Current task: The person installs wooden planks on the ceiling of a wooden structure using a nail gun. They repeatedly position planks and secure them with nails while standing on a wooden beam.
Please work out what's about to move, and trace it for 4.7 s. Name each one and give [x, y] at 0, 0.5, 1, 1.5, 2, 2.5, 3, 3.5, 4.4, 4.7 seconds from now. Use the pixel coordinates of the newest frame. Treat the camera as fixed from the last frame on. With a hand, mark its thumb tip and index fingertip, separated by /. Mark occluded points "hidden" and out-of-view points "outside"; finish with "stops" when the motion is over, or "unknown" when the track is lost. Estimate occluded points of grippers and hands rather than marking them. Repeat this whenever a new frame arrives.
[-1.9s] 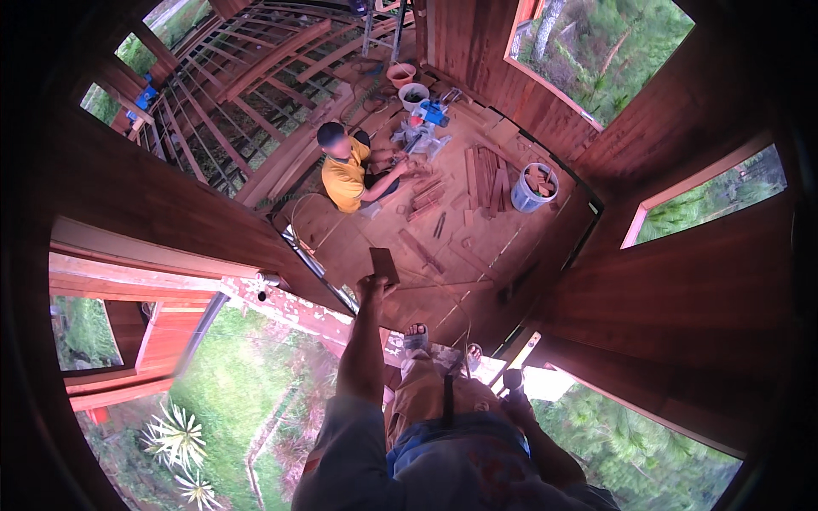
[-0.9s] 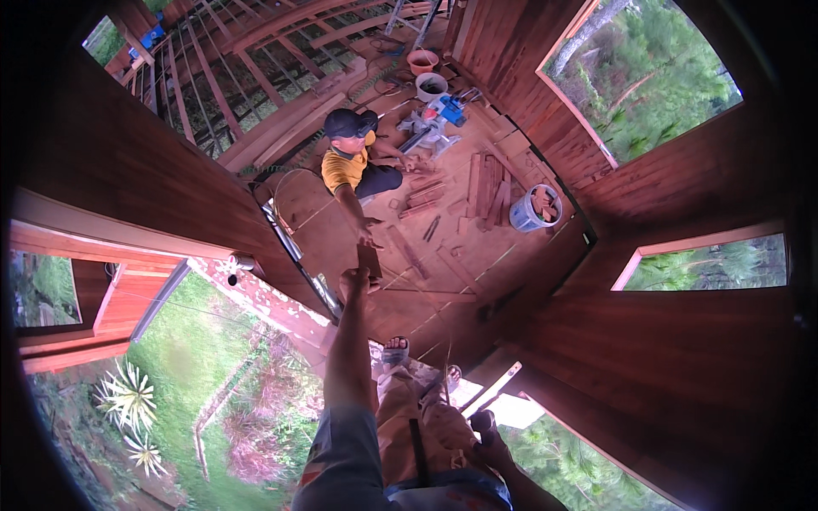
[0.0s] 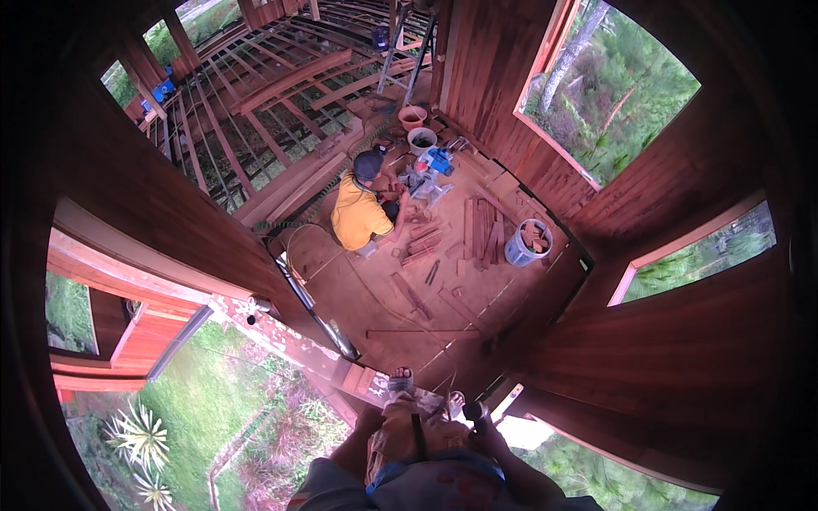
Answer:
pneumatic nail gun: [476, 414] [502, 410] [489, 409] [471, 403] [476, 400] [475, 402] [474, 409] [473, 411] [470, 405] [473, 411]
left hand: [382, 419]/[379, 418] [392, 403]/[392, 398] [373, 372]/[371, 371] [369, 371]/[367, 365] [368, 365]/[365, 357] [372, 363]/[369, 357] [374, 366]/[367, 365] [374, 364]/[366, 365] stops
right hand: [470, 434]/[479, 420] [490, 428]/[502, 414] [471, 422]/[487, 408] [452, 417]/[471, 401] [458, 415]/[474, 405] [455, 415]/[478, 408] [453, 419]/[478, 409] [451, 421]/[477, 410] [454, 411]/[470, 398] [454, 411]/[467, 401]

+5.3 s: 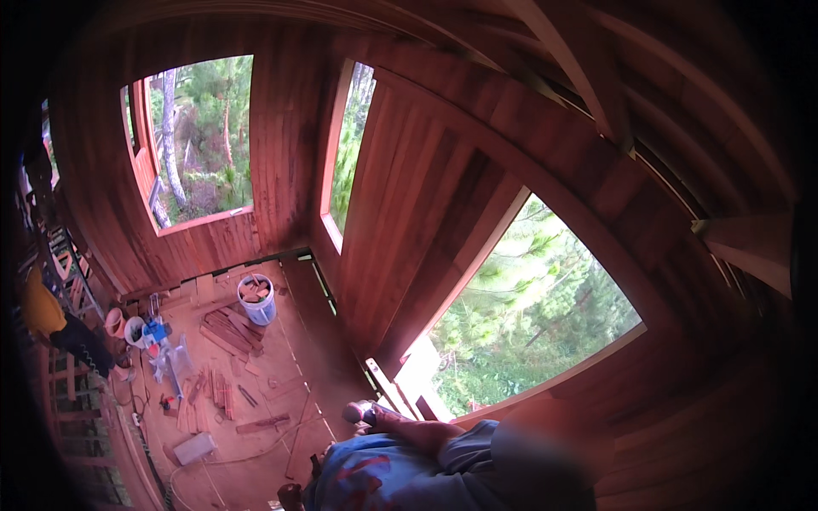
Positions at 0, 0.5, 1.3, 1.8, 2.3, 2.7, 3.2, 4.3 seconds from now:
left hand: [302, 482]/[298, 484] [311, 483]/[310, 488] [303, 482]/[306, 488] [291, 468]/[296, 478] [293, 470]/[297, 477] [297, 471]/[299, 476] stops
right hand: [357, 425]/[348, 410] [373, 439]/[361, 423] [363, 433]/[350, 418] [354, 427]/[350, 418] [358, 429]/[348, 415] [357, 427]/[347, 416] [360, 425]/[350, 413] [365, 430]/[355, 420]

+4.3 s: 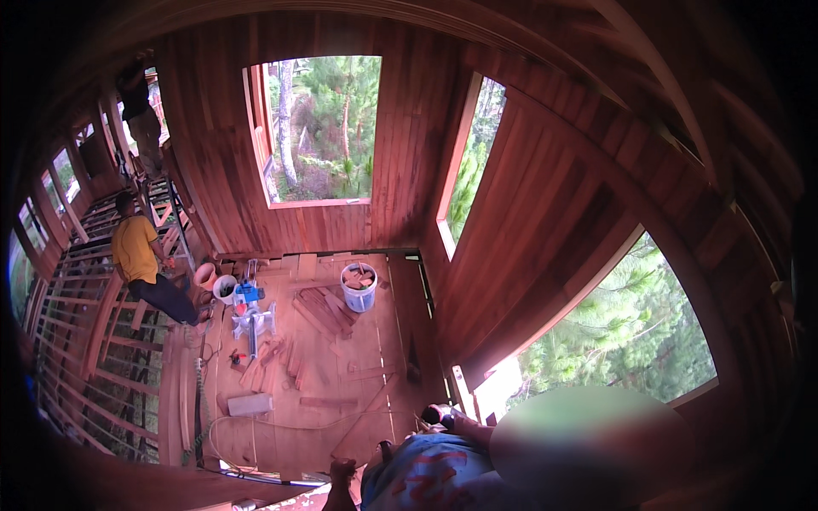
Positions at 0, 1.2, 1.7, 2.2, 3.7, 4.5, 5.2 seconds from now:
left hand: [353, 461]/[351, 463] [355, 463]/[354, 469] [362, 461]/[360, 463] [354, 458]/[354, 463] [353, 455]/[350, 461] [340, 458]/[340, 462] [358, 436]/[355, 447]
right hand: [436, 435]/[430, 422] [431, 426]/[429, 422] [434, 418]/[433, 417] [430, 418]/[427, 417] [427, 424]/[426, 415] [424, 437]/[421, 418] [423, 436]/[421, 415]

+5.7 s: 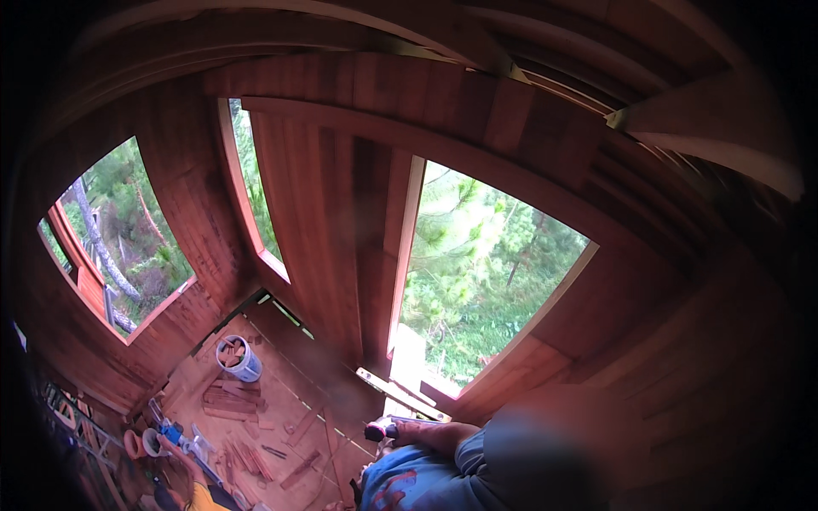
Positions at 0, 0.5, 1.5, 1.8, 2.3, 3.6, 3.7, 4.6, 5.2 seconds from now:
left hand: [337, 480]/[341, 488] [341, 489]/[343, 494] outside stops
right hand: [391, 445]/[373, 430] [390, 445]/[375, 434] [394, 444]/[380, 426] [397, 441]/[379, 425] [396, 440]/[381, 424] [394, 442]/[386, 420] [393, 442]/[386, 421] [394, 441]/[389, 424] [394, 440]/[391, 426]

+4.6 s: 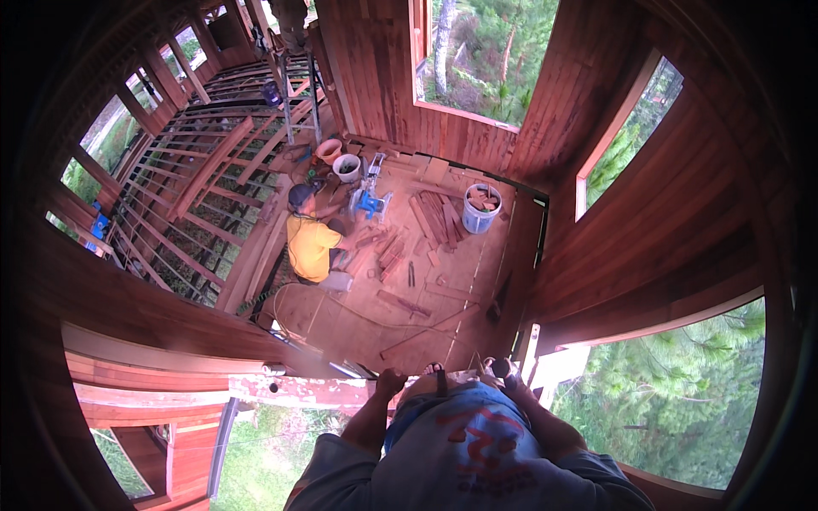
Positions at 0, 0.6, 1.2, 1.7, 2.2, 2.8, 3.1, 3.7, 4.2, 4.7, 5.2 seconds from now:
short wooden plank: hidden hidden hidden hidden hidden hidden [335, 259] [340, 320] [377, 318] [548, 285] [775, 375]
pneumatic nail gun: [502, 370] [501, 371] [502, 369] [501, 371] [501, 370] [502, 370] [503, 371] [511, 381] [510, 385] [506, 393] [530, 408]
left hand: [406, 376]/[400, 379] [407, 376]/[400, 378] [406, 374]/[399, 379] [405, 375]/[399, 378] [405, 377]/[399, 378] [404, 377]/[398, 379] [390, 357]/[386, 356] [328, 322]/[323, 326] [372, 313]/[367, 308] [566, 261]/[569, 246] unknown
right hand: [496, 388]/[508, 377] [496, 388]/[506, 379] [496, 387]/[505, 381] [497, 387]/[503, 382] [497, 389]/[505, 378] [496, 388]/[507, 376] [497, 387]/[509, 375] [504, 395]/[521, 385] [499, 396]/[516, 388] [493, 402]/[504, 394] [514, 412]/[532, 403]

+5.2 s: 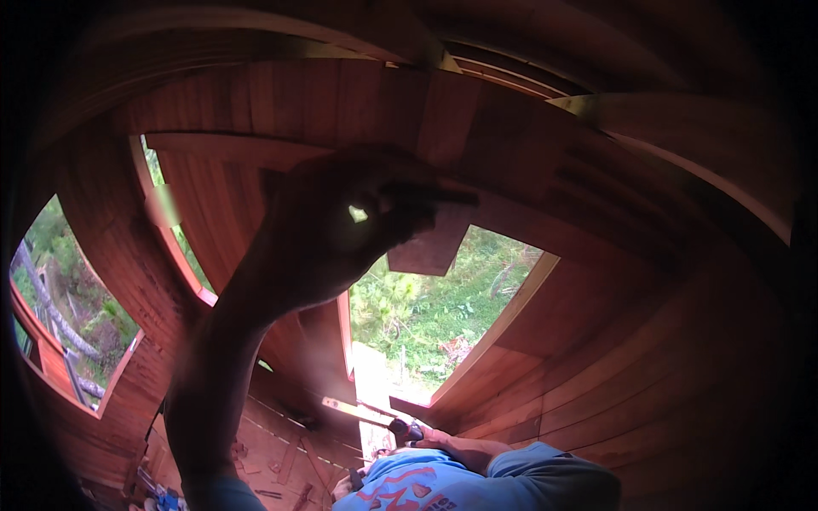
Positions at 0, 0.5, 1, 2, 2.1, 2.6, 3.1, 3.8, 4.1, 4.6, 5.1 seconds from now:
short wooden plank: [432, 233] [586, 140] [583, 148] [589, 168] [587, 165] [589, 164] [587, 170] [587, 177] [598, 190] [584, 210] [589, 181]
pneumatic nail gun: [404, 432] [428, 434] [421, 442] [454, 449] [453, 450] [438, 443] [440, 432] [534, 392] [537, 391] [514, 390] [501, 390]
left hand: [423, 224]/[422, 188] [587, 123]/[580, 107] [585, 127]/[577, 115] [593, 141]/[584, 129] [591, 139]/[582, 128] [588, 139]/[580, 129] [590, 144]/[578, 131] [582, 144]/[581, 131] [583, 165]/[587, 149] [566, 166]/[562, 156] [578, 144]/[594, 113]
right hand: [406, 448]/[399, 429] [420, 454]/[426, 426] [411, 453]/[422, 431] [440, 459]/[454, 445] [439, 456]/[453, 443] [432, 452]/[447, 443] [431, 444]/[440, 438] [517, 393]/[517, 399] [520, 396]/[518, 403] [497, 395]/[497, 404] [482, 397]/[484, 406]

